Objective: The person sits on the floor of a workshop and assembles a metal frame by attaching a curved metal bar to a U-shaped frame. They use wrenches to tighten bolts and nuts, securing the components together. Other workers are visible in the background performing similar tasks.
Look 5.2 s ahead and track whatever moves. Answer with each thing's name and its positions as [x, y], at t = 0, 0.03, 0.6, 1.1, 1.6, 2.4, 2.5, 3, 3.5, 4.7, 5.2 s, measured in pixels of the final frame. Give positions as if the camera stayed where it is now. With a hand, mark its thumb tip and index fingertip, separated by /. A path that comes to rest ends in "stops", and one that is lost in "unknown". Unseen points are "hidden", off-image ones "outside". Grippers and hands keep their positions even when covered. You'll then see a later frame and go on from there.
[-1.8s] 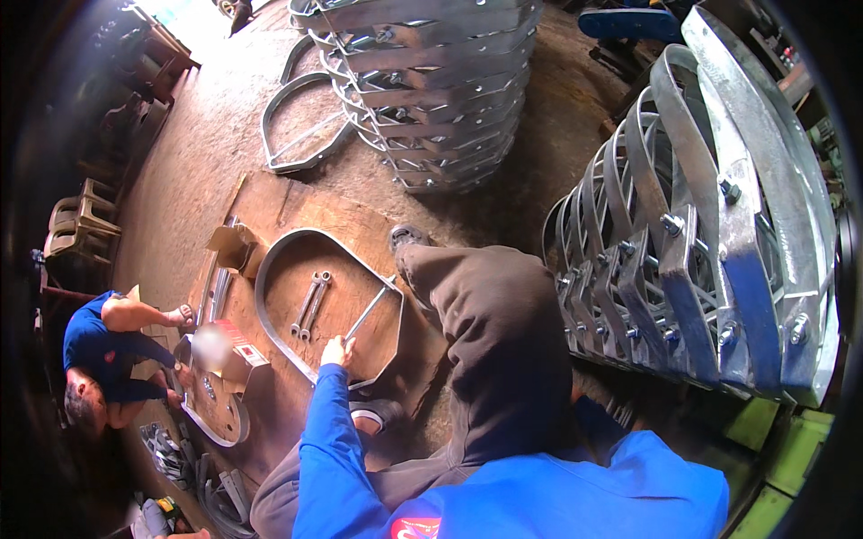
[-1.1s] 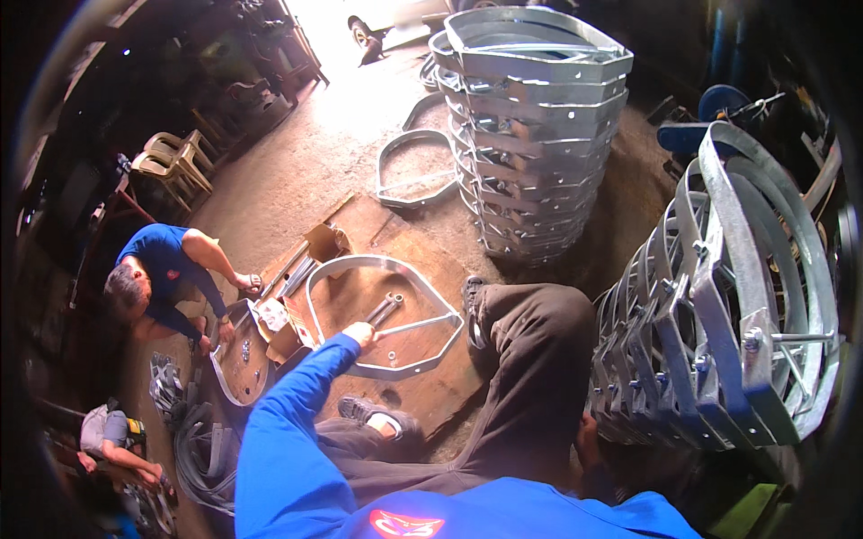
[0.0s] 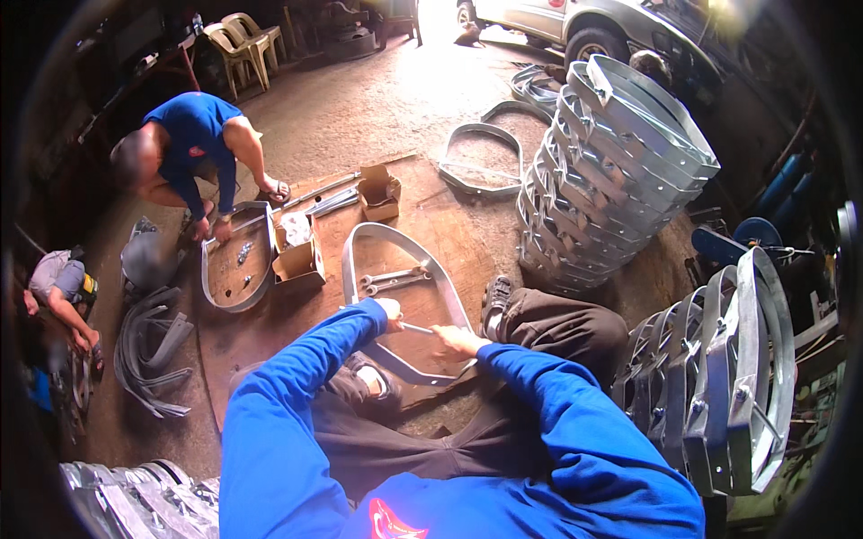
D-shaped galvanized frame with cross rod: [405, 302] [403, 304] [404, 225] [457, 152] [482, 163] [487, 156] [480, 150] [485, 155] stops
left hand: [406, 333]/[391, 325] [405, 332]/[390, 324] [382, 248]/[380, 242] [453, 160]/[447, 156] [474, 161]/[468, 161] [470, 158]/[466, 149] [456, 156]/[444, 142] [458, 162]/[451, 165] [454, 165]/[448, 167] [456, 171]/[448, 176] [454, 172]/[445, 178]
right hand: [434, 353]/[436, 329] [429, 350]/[432, 330] [419, 258]/[425, 255] [485, 149]/[480, 150] [498, 148]/[495, 150] [502, 164]/[506, 160] [484, 184]/[487, 182] [495, 196]/[503, 205] [496, 187]/[516, 192] [450, 220]/[447, 225] [490, 201]/[497, 209]

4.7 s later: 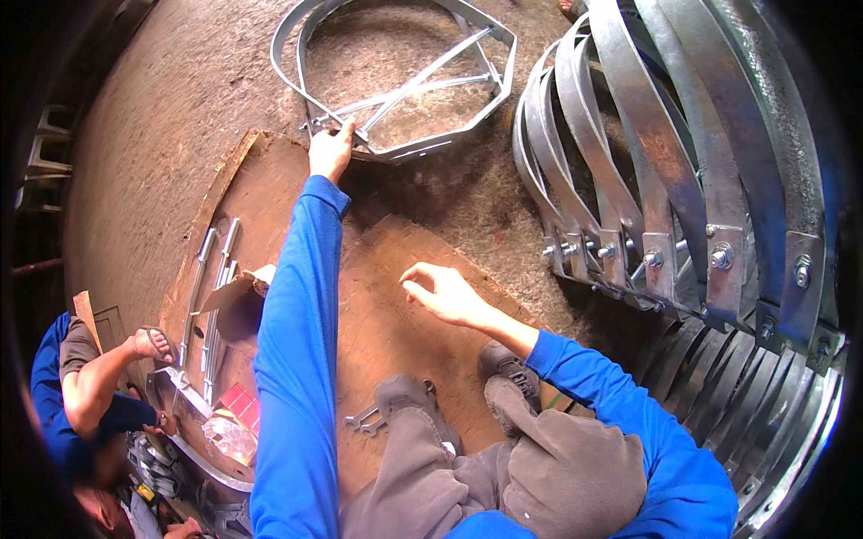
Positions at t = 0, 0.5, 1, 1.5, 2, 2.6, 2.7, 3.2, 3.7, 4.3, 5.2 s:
D-shaped galvanized frame with cross rod: [394, 67] [391, 68] [387, 67] [387, 67] [390, 69] [379, 83] [367, 77] [377, 57] [359, 57] [340, 38] [355, 53]
left hand: [351, 121]/[341, 133] [347, 125]/[336, 136] [343, 125]/[327, 133] [340, 126]/[328, 136] [346, 124]/[337, 133] [334, 115]/[329, 123] [320, 125]/[316, 119] [328, 119]/[322, 114] [317, 103]/[315, 115] [295, 91]/[292, 95] [311, 110]/[310, 104]
right hand: [408, 285]/[406, 284] [456, 177]/[470, 168] [459, 127]/[482, 118] [458, 129]/[484, 116] [457, 120]/[479, 129] [431, 291]/[434, 271] [435, 318]/[436, 299] [458, 326]/[457, 315] [454, 330]/[455, 322] [446, 327]/[447, 321] [447, 340]/[447, 336]

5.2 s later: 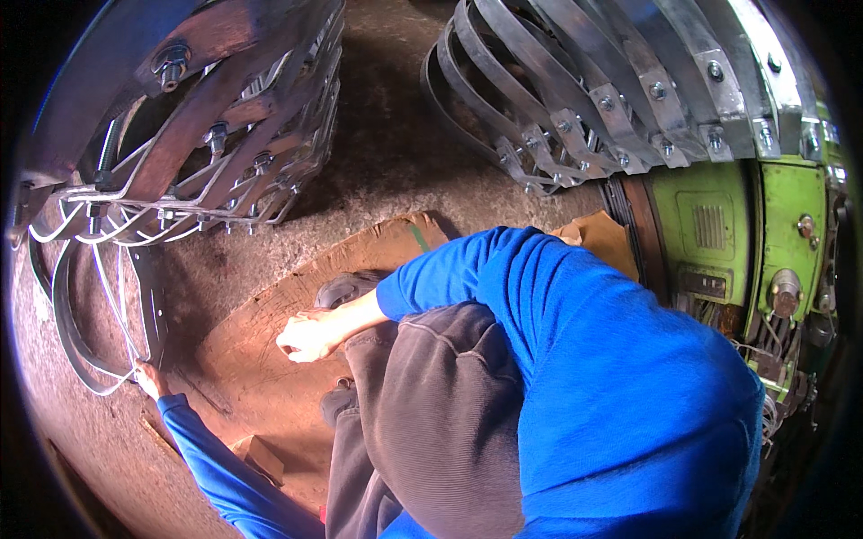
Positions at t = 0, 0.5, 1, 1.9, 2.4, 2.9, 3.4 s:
D-shaped galvanized frame with cross rod: [105, 310] [107, 284] [102, 306] [101, 312] [104, 314] [102, 330] [105, 328]
right hand: [295, 360]/[298, 353] [302, 354]/[302, 348] [302, 357]/[302, 350] [303, 358]/[304, 353] [301, 361]/[300, 354] [298, 342]/[297, 335] [298, 321]/[299, 315]

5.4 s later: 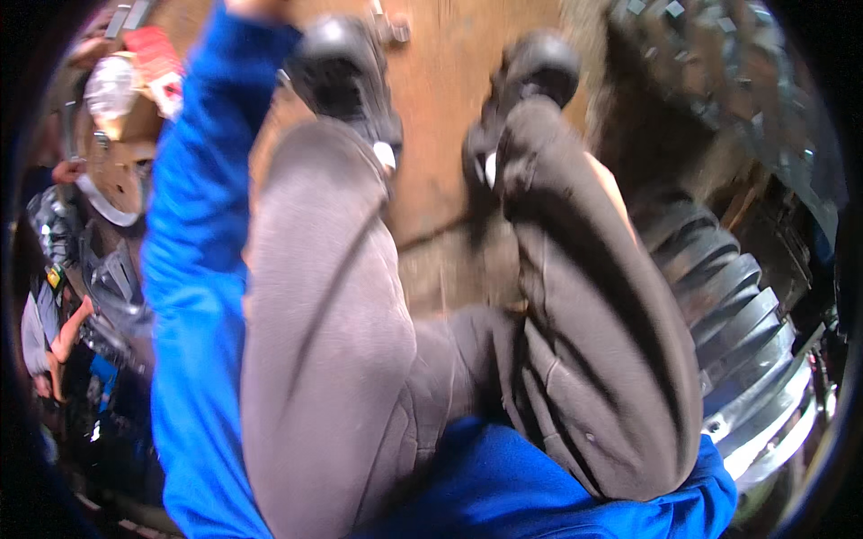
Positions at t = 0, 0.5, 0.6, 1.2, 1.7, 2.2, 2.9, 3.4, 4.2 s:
right hand: [568, 163]/[566, 156] [597, 253]/[590, 244] [624, 254]/[617, 243] unknown

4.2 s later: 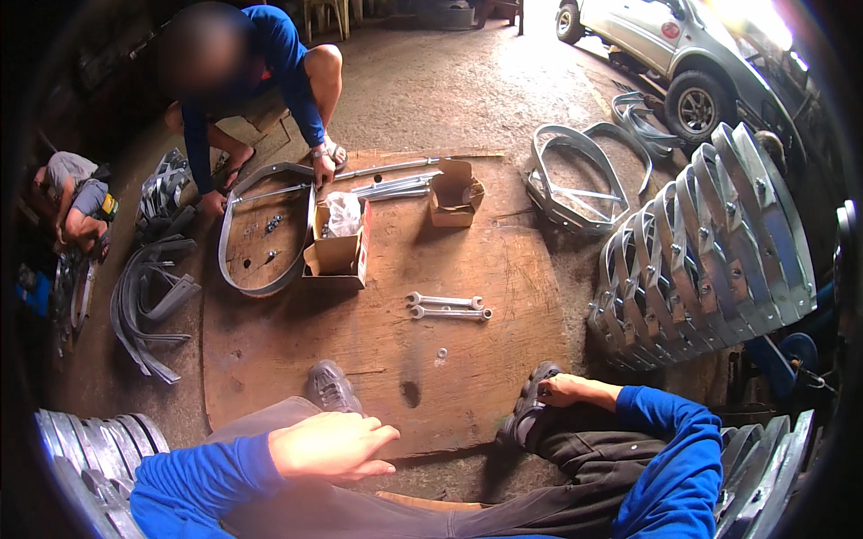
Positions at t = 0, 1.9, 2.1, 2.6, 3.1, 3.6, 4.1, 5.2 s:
D-shaped galvanized frame with cross rod: [267, 228] [267, 228] [267, 228] [267, 228] [267, 228] [267, 228] [252, 336] [391, 361]
left hand: [390, 472]/[389, 436] [395, 470]/[386, 439] [395, 469]/[385, 439] [396, 469]/[387, 438] [393, 469]/[383, 438] [297, 294]/[303, 275] [278, 411]/[267, 410] [433, 425]/[357, 393]

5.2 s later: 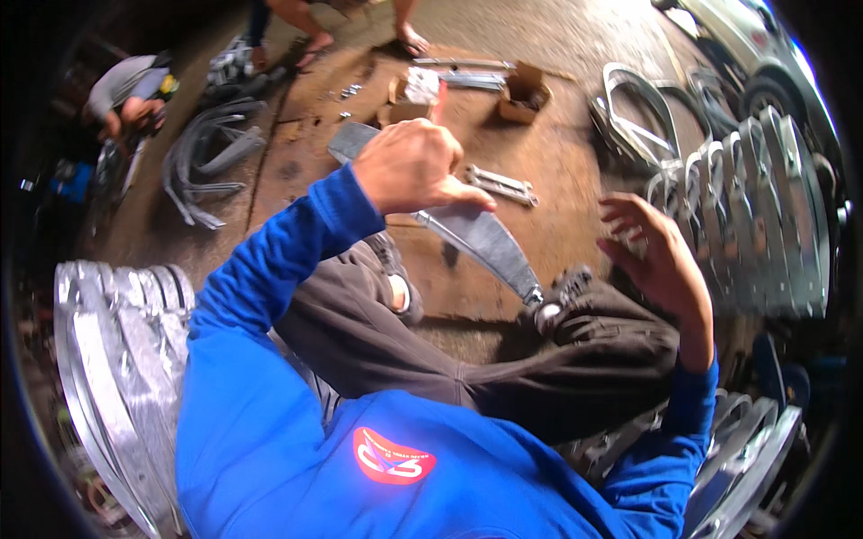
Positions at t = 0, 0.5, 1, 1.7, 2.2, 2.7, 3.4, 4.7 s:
D-shaped galvanized frame with cross rod: [438, 216] [435, 194] [400, 161] [408, 155] [397, 174] [375, 193] [371, 201] [413, 199]
silver combination wrench: [503, 191] [503, 191] [488, 195] [490, 211] stops
left hand: [489, 210]/[428, 176] [479, 282]/[434, 247] [502, 234]/[466, 222] [484, 242]/[452, 240] [494, 254]/[462, 245] [500, 235]/[485, 239] [500, 235]/[486, 237] [524, 224]/[493, 202]
right hand: [604, 244]/[609, 206] [528, 234]/[527, 234] [504, 201]/[510, 201] [491, 194]/[499, 195] [494, 238]/[492, 226] [496, 239]/[497, 227] [488, 239]/[490, 233] [527, 203]/[512, 221]

